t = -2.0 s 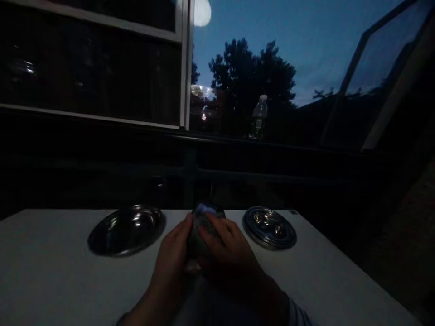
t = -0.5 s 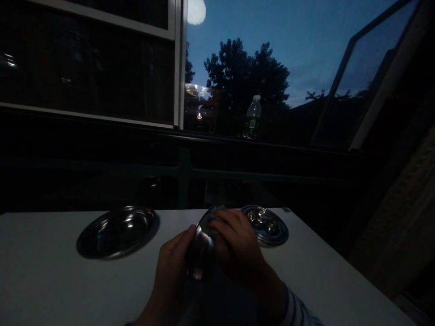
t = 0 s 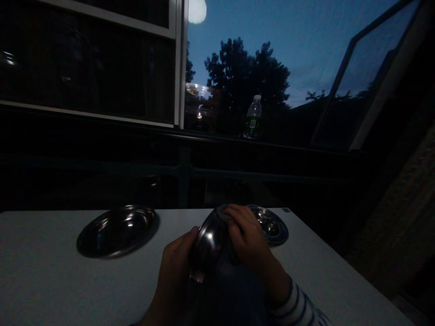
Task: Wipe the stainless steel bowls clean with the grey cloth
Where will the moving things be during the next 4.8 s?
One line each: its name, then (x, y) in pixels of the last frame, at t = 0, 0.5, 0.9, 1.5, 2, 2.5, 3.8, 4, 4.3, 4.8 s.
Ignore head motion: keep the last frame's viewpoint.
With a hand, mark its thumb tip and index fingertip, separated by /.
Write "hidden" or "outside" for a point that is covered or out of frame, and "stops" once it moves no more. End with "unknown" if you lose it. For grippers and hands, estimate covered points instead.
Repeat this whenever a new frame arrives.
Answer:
stainless steel bowl: (209, 243) (205, 245) (212, 242) (211, 240) (204, 237) (207, 242) (205, 236) (200, 234) (208, 223) (203, 226)
grey cloth: (228, 226) (216, 219) (232, 231) (236, 227) (205, 228) (232, 229) (223, 215) (209, 220) (218, 215) (201, 231)
left hand: (198, 227)/(199, 249) (196, 224)/(198, 244) (202, 227)/(204, 249) (196, 223)/(198, 247) (191, 220)/(194, 233) (192, 220)/(200, 232) (200, 221)/(207, 219) (194, 220)/(198, 218) (201, 221)/(206, 214) (189, 217)/(190, 241)
right hand: (229, 223)/(219, 213) (219, 232)/(208, 223) (233, 217)/(223, 208) (239, 213)/(230, 204) (202, 254)/(193, 239) (234, 218)/(225, 203) (226, 226)/(216, 211) (211, 243)/(201, 229) (219, 236)/(209, 222) (198, 262)/(187, 245)

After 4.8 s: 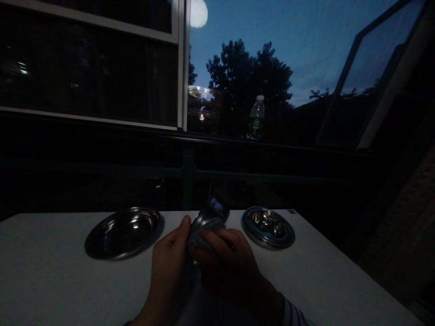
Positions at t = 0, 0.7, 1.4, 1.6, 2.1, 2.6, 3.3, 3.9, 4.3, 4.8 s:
stainless steel bowl: (208, 228) (210, 244) (209, 243) (209, 237) (215, 246) (211, 249) (216, 246) (216, 250) (217, 246) (217, 245)
grey cloth: (205, 233) (225, 219) (220, 221) (214, 229) (229, 222) (223, 224) (212, 238) (231, 225) (242, 238) (244, 238)
left hand: (193, 219)/(195, 243) (201, 224)/(204, 246) (199, 224)/(201, 247) (198, 222)/(199, 250) (203, 225)/(204, 251) (203, 227)/(202, 252) (202, 224)/(197, 252) (206, 229)/(205, 252) stops
right hand: (203, 265)/(192, 247) (227, 235)/(216, 223) (220, 242)/(210, 232) (214, 250)/(204, 237) (229, 234)/(218, 223) (216, 244)/(209, 233) (202, 268)/(198, 256) (235, 232)/(223, 222) (243, 224)/(231, 214) (246, 221)/(235, 209)

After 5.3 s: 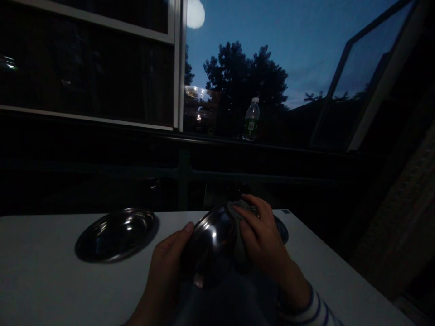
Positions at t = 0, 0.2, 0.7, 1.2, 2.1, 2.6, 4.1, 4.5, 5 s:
grey cloth: (240, 235) (238, 233) (239, 232) (240, 234) (215, 229) (236, 241) (206, 237) (205, 240) (222, 228)
left hand: (194, 225)/(197, 246) (194, 225)/(195, 247) (191, 222)/(195, 242) (192, 223)/(194, 247) (201, 229)/(200, 249) (198, 229)/(198, 251) (187, 226)/(190, 248) (187, 226)/(191, 252) (187, 229)/(192, 256)
right hand: (244, 221)/(233, 207) (243, 222)/(232, 206) (244, 222)/(233, 206) (243, 217)/(233, 205) (212, 257)/(203, 242) (240, 223)/(227, 217) (205, 263)/(195, 250) (199, 276)/(188, 256) (228, 236)/(215, 225)

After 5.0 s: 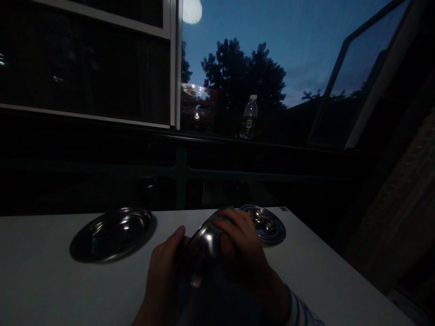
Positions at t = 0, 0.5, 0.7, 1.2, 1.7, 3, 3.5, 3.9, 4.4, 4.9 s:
stainless steel bowl: (205, 248) (206, 242) (207, 240) (210, 239) (210, 235) (202, 235) (210, 243) (209, 244) stops
grey cloth: (219, 226) (237, 237) (240, 237) (240, 236) (216, 226) (205, 228) (232, 240) (222, 219) (224, 222) (227, 225)
right hand: (225, 234)/(212, 224) (240, 214)/(230, 206) (244, 210)/(234, 204) (245, 213)/(235, 203) (211, 254)/(203, 233) (200, 260)/(191, 241) (233, 218)/(225, 207) (224, 232)/(214, 221) (227, 228)/(217, 220) (230, 226)/(220, 217)

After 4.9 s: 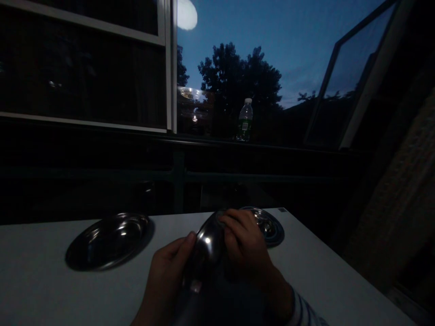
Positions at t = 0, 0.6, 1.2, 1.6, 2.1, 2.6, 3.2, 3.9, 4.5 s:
stainless steel bowl: (205, 251) (207, 251) (201, 250) (197, 249) (197, 236) (207, 247) (205, 249) (197, 251) (200, 252)
grey cloth: (224, 228) (232, 241) (212, 227) (199, 236) (195, 246) (229, 239) (225, 233) (226, 236) (227, 227)
left hand: (197, 235)/(200, 258) (197, 234)/(201, 253) (196, 232)/(204, 228) (188, 231)/(196, 232) (187, 225)/(189, 242) (191, 230)/(191, 257) (192, 229)/(191, 257) (182, 222)/(183, 241) (178, 218)/(183, 226)
right hand: (227, 229)/(216, 220) (235, 221)/(224, 214) (206, 252)/(198, 241) (195, 265)/(189, 254) (189, 280)/(179, 258) (230, 223)/(220, 211) (225, 228)/(214, 215) (226, 228)/(213, 212) (231, 229)/(216, 209)

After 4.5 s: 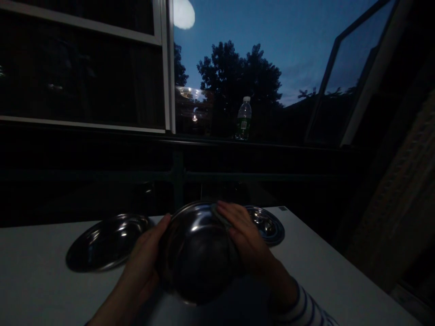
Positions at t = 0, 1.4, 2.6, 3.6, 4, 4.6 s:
stainless steel bowl: (199, 252) (196, 273) (179, 231) (186, 239) (187, 237) (196, 242)
grey cloth: (226, 226) (206, 230) (216, 241) (188, 252) (185, 248) (201, 229)
left hand: (177, 218)/(182, 226) (186, 225)/(187, 250) (152, 218)/(154, 211) (163, 218)/(166, 218) (166, 219)/(176, 223) (182, 224)/(180, 249)
right hand: (230, 228)/(214, 209) (194, 275)/(186, 252) (219, 243)/(220, 212) (184, 296)/(166, 278) (178, 301)/(163, 276) (197, 268)/(185, 244)

